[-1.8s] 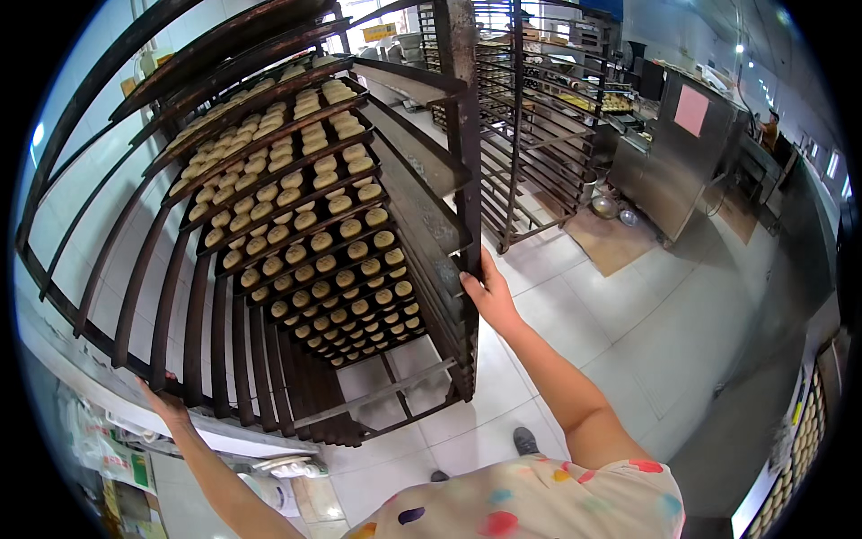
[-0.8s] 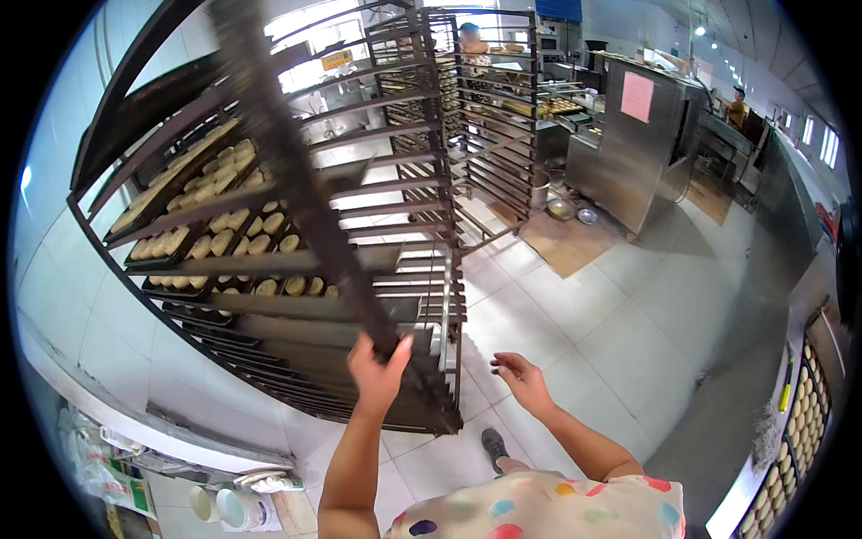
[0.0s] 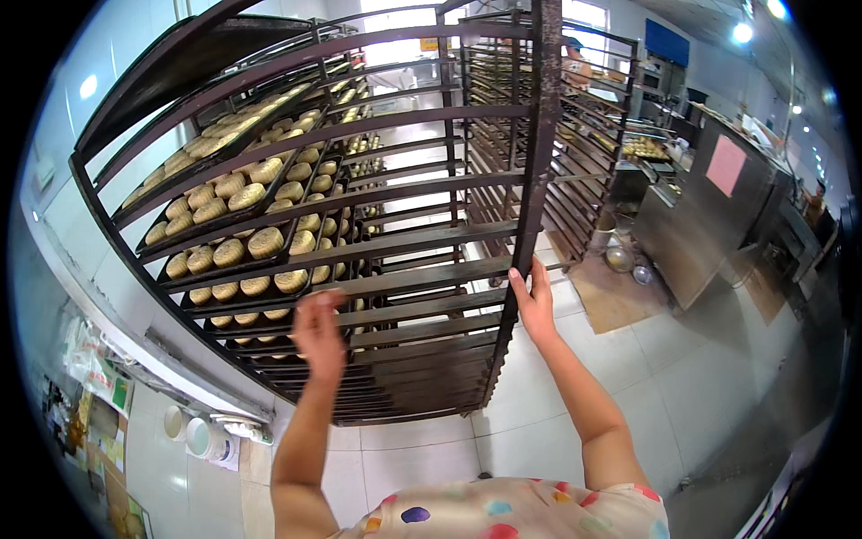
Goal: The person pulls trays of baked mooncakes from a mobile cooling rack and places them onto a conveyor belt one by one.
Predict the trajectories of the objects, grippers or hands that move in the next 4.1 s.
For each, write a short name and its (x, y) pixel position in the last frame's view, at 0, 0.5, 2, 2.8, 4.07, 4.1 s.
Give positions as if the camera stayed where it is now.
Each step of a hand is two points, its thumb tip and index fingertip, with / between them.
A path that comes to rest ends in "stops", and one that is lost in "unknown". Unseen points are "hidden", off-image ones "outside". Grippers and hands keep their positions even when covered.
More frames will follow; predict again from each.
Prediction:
tall dark metal wheeled tray rack: (337, 222) (335, 205) (290, 211) (261, 232) (278, 209) (276, 210)
left hand: (325, 299)/(336, 298) (160, 338)/(168, 336) (181, 341)/(194, 356) (203, 334)/(191, 348) (240, 328)/(215, 344) (240, 327)/(216, 342)
right hand: (513, 273)/(530, 253) (510, 213)/(526, 207) (421, 156)/(428, 158) (357, 204)/(374, 203) (318, 208)/(337, 211) (317, 207)/(335, 212)

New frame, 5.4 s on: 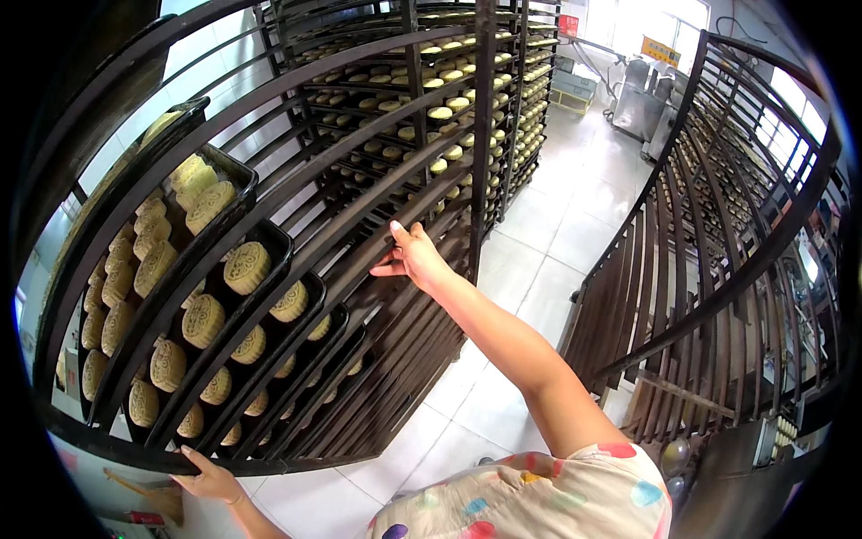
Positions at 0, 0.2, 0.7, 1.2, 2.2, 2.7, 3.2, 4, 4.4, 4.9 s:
tall dark metal wheeled tray rack: (276, 263) (265, 271) (202, 341) (126, 372) (154, 295) (158, 290) (157, 312) (152, 316) (153, 335) (150, 332)
left hand: (181, 448)/(176, 450) (186, 449)/(172, 455) (215, 441)/(195, 445) (209, 478)/(188, 468) (124, 309)/(133, 301) (140, 279)/(151, 271) (142, 267)/(154, 259) (137, 280)/(141, 268) (133, 280)/(141, 269) (176, 354)/(186, 356)
right hand: (393, 222)/(397, 234) (385, 215)/(379, 228) (288, 394)/(287, 359) (232, 472)/(239, 436) (297, 470)/(284, 476) (345, 488)/(361, 467) (313, 489)/(313, 468) (287, 468)/(290, 449) (324, 481)/(321, 466) (264, 454)/(274, 446)

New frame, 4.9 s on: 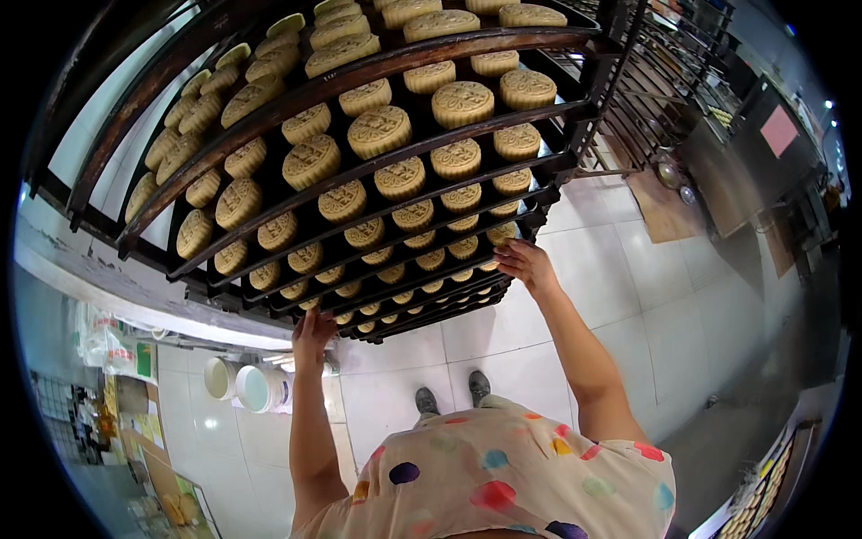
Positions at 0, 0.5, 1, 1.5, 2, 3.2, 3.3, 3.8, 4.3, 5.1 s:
black baking tray of mooncakes: (404, 256) (395, 253) (410, 274) (427, 347) (482, 370) (516, 425) (519, 427) (549, 435) (563, 429) (565, 439)
left hand: (308, 313)/(318, 310) (309, 290)/(317, 285) (252, 353)/(287, 347) (280, 385)/(291, 383) (329, 323)/(350, 322) (544, 282)/(542, 298) (545, 282)/(545, 294) (541, 304)/(537, 314) (524, 295)/(516, 307) (534, 308)/(523, 312)
right hand: (515, 242)/(506, 242) (487, 221)/(483, 223) (531, 301)/(524, 280) (556, 403)/(554, 386) (530, 461)/(544, 446) (409, 491)/(422, 497) (415, 494)/(427, 496) (461, 516)/(475, 514) (468, 512)/(482, 507) outside

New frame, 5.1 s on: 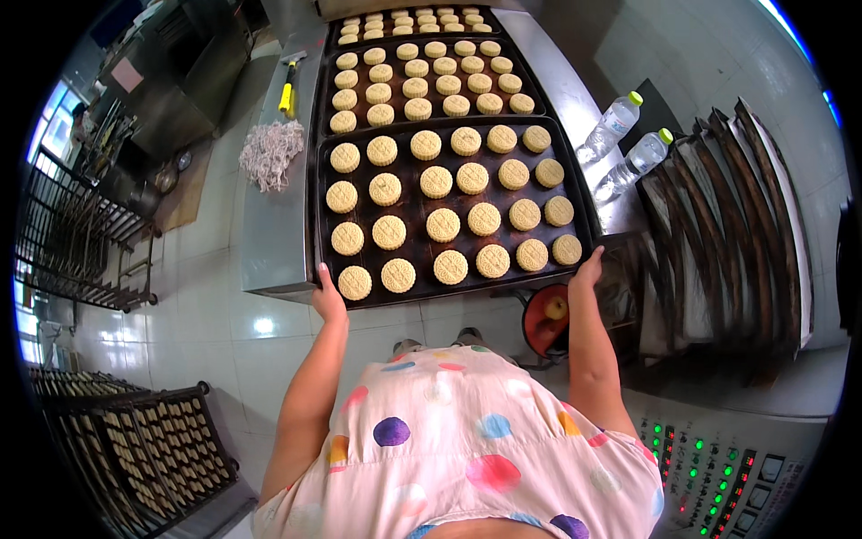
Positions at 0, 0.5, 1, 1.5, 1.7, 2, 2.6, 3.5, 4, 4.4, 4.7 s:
black baking tray of mooncakes: (455, 206) (449, 207) (448, 207) (447, 205) (447, 203) (444, 203) (443, 201) (438, 197) (442, 192) (441, 178) (441, 175)
left hand: (322, 264)/(330, 280) (317, 268)/(326, 281) (318, 268)/(325, 285) (320, 268)/(327, 285) (319, 267)/(326, 285) (321, 268)/(329, 286) (325, 265)/(331, 282) (314, 271)/(328, 281) (330, 272)/(343, 271) (334, 255)/(341, 253) (336, 253)/(342, 254)
right hand: (603, 245)/(590, 246) (596, 240)/(587, 246) (595, 241)/(586, 246) (595, 242)/(587, 247) (596, 242)/(587, 246) (595, 241)/(585, 246) (595, 239)/(588, 244) (586, 234)/(576, 246) (576, 244)/(573, 241) (568, 228)/(565, 226) (567, 226)/(565, 223)

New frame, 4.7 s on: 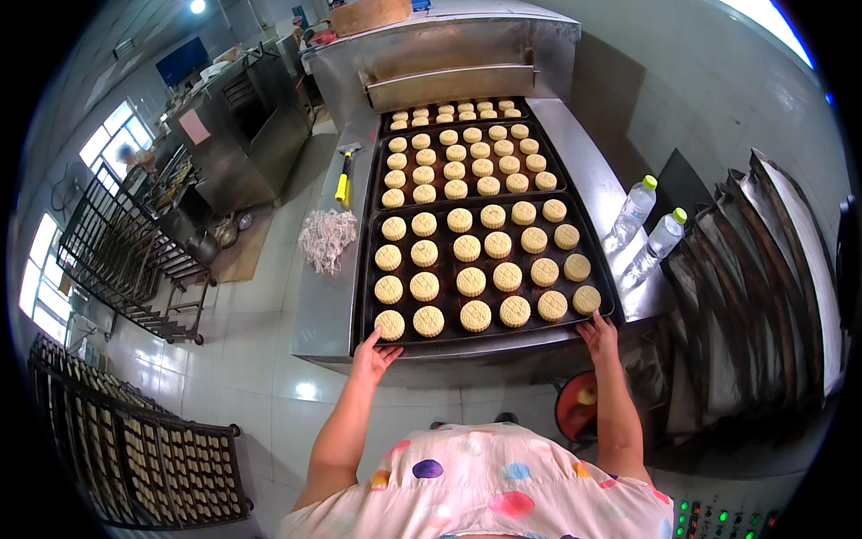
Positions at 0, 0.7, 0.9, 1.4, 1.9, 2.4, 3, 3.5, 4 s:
black baking tray of mooncakes: (480, 264) (471, 243) stops
left hand: (380, 328)/(387, 329) (437, 398)/(440, 397) (404, 431)/(405, 429) (291, 497)/(299, 495) (207, 514)/(212, 511) (165, 523)/(168, 521) (134, 509)/(133, 505) outside/(148, 533) (138, 533)/(148, 534)
right hand: (596, 310)/(595, 308) (492, 373)/(482, 372) (465, 380)/(458, 379) (289, 433)/(293, 433) (209, 436)/(214, 440) (143, 435)/(146, 435) (117, 422)/(119, 421) (119, 408)/(124, 414) (111, 412)/(125, 415)

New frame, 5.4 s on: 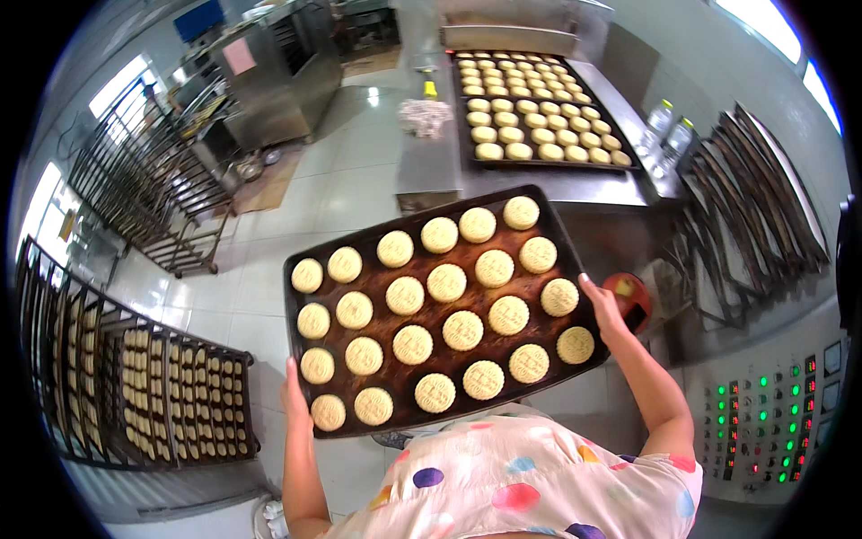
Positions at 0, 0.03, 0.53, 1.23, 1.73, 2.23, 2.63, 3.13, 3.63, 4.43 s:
rust-stained black baking tray of mooncakes: (442, 310) (459, 304) (558, 271) (550, 271) (540, 274) (547, 268) (546, 260) (544, 256) (543, 263) (535, 271)
left hand: (288, 362)/(308, 361) (304, 351)/(323, 351) (454, 249)/(459, 266) (455, 267)/(474, 276) (463, 280)/(471, 282) (461, 273)/(470, 279) (461, 268)/(470, 272) (459, 268)/(469, 271) (458, 275)/(468, 277) (457, 278)/(466, 280)
right hand: (586, 277)/(571, 292) (603, 276)/(588, 291) (685, 265)/(670, 278) (664, 253)/(658, 266) (661, 256)/(652, 268) (669, 271)/(664, 283) (667, 268)/(661, 281) (664, 267)/(658, 281) (664, 268)/(659, 280) (612, 203)/(617, 182)

